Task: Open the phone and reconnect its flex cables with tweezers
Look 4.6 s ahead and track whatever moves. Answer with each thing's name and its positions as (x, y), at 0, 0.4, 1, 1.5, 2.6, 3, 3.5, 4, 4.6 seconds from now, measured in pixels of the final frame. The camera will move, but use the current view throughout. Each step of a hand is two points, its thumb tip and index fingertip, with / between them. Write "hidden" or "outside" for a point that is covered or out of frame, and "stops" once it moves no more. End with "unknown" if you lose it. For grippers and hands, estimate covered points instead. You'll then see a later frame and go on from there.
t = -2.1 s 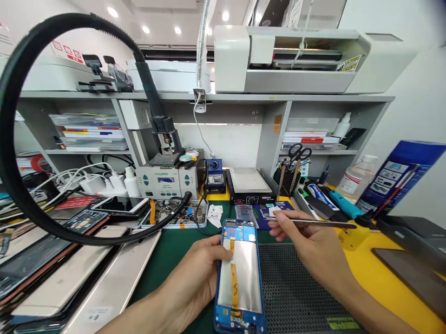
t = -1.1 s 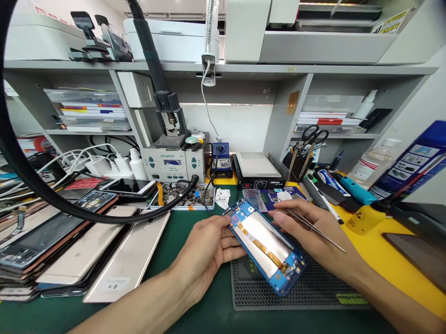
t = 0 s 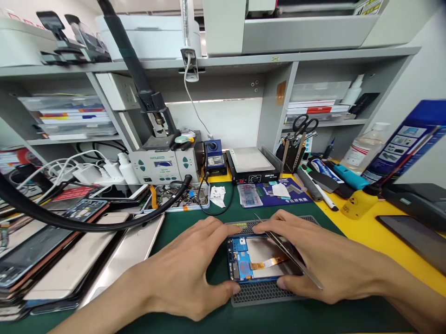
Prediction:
blue opened smartphone: (263, 257) (264, 256) (254, 255) stops
metal tweezers: (294, 259) (295, 215) (293, 242) (291, 245) (290, 244) (288, 243) (290, 246) (288, 245) (286, 244)
left hand: (232, 290)/(243, 233) (229, 281)/(240, 243) (233, 273)/(237, 251) (233, 276)/(237, 253) (232, 279)/(235, 258) (233, 278)/(235, 258) (233, 280)/(236, 257) (234, 279)/(236, 259) (234, 283)/(236, 261)
right hand: (288, 282)/(257, 234) (272, 223)/(264, 226) (261, 259)/(262, 269) (258, 262)/(262, 273) (259, 268)/(263, 276) (259, 262)/(264, 278) (259, 264)/(265, 280) unknown

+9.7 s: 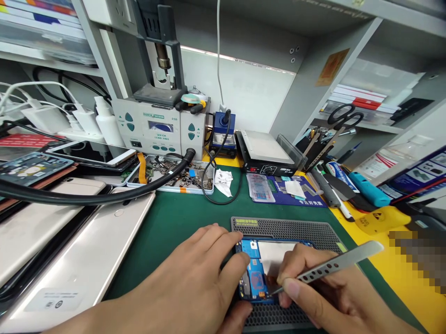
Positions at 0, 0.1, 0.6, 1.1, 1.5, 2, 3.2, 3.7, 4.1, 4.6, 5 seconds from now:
blue opened smartphone: (272, 267) (272, 268) (274, 269) (285, 280) (322, 297) (345, 308) (309, 280) (311, 280) (321, 283) stops
metal tweezers: (328, 267) (327, 268) (321, 262) (346, 248) (396, 218) (383, 206) (339, 225) (327, 222) (331, 220) (334, 210) (335, 208)
left hand: (244, 298)/(247, 265) (243, 297)/(246, 264) (242, 298)/(247, 265) (248, 314)/(257, 266) outside/(310, 314) outside/(347, 311) outside/(305, 281) outside/(311, 281) outside/(332, 283) outside/(337, 278) (336, 329)/(337, 274)
right hand: (285, 276)/(286, 301) (284, 276)/(286, 300) (288, 279)/(285, 301) (311, 251)/(313, 269) (355, 213)/(357, 238) (354, 195)/(343, 215) (330, 242)/(343, 251) (319, 236)/(328, 244) (323, 232)/(331, 241) (322, 217)/(327, 229) (322, 215)/(333, 232)

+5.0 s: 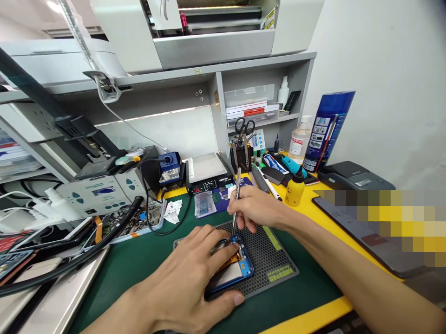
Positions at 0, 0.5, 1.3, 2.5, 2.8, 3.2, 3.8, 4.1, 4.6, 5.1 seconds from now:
blue opened smartphone: (230, 266) (230, 269) (231, 263) (215, 269) stops
left hand: (237, 298)/(244, 253) (240, 304)/(245, 254) (226, 269)/(224, 272) (194, 268)/(207, 258) (203, 270)/(210, 270) (217, 270)/(210, 268) (215, 267)/(212, 280) (201, 275)/(195, 286) (196, 275)/(195, 288) (190, 267)/(196, 270)
right hand: (229, 210)/(238, 221) (229, 209)/(236, 219) (229, 210)/(234, 218) (228, 211)/(241, 230) (229, 212)/(235, 221) (229, 211)/(237, 222) (229, 211)/(240, 226) (228, 211)/(241, 228) (228, 211)/(239, 225) (215, 207)/(227, 230)

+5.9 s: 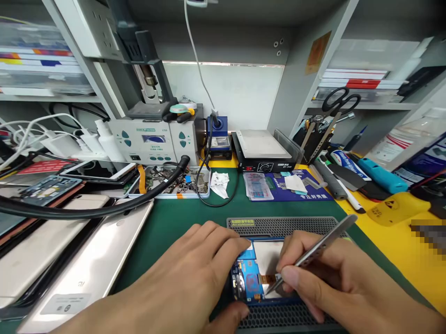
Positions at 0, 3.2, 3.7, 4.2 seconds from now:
blue opened smartphone: (270, 270) (277, 267) (278, 267) (281, 270)
metal tweezers: (311, 253) hidden hidden (368, 259)
left hand: (232, 302)/(251, 253) (233, 309)/(256, 254) (232, 311)/(254, 237) (233, 307)/(254, 232)

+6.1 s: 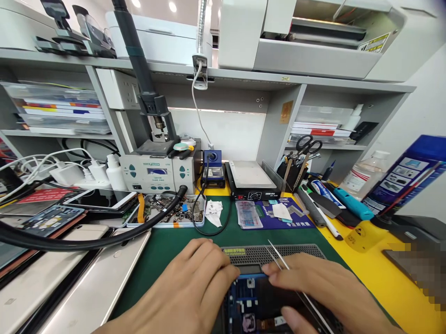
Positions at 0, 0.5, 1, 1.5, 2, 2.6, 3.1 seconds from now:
blue opened smartphone: (268, 304) (267, 290) (291, 280) (269, 287) (274, 289) (260, 256) (265, 235)
metal tweezers: (300, 289) (308, 295) (318, 284) (329, 271) (340, 270) (409, 286) (387, 299)
left hand: (240, 314)/(243, 280) (237, 308)/(233, 274) (238, 256)/(240, 285) (239, 290)/(244, 273) (233, 290)/(256, 273) (229, 275)/(241, 258) (251, 219)/(268, 238)
right hand: (291, 300)/(275, 284) (288, 323)/(261, 266) (288, 239)/(257, 274) (302, 320)/(270, 270) (308, 298)/(277, 263) (308, 262)/(299, 252) (298, 249)/(290, 244)

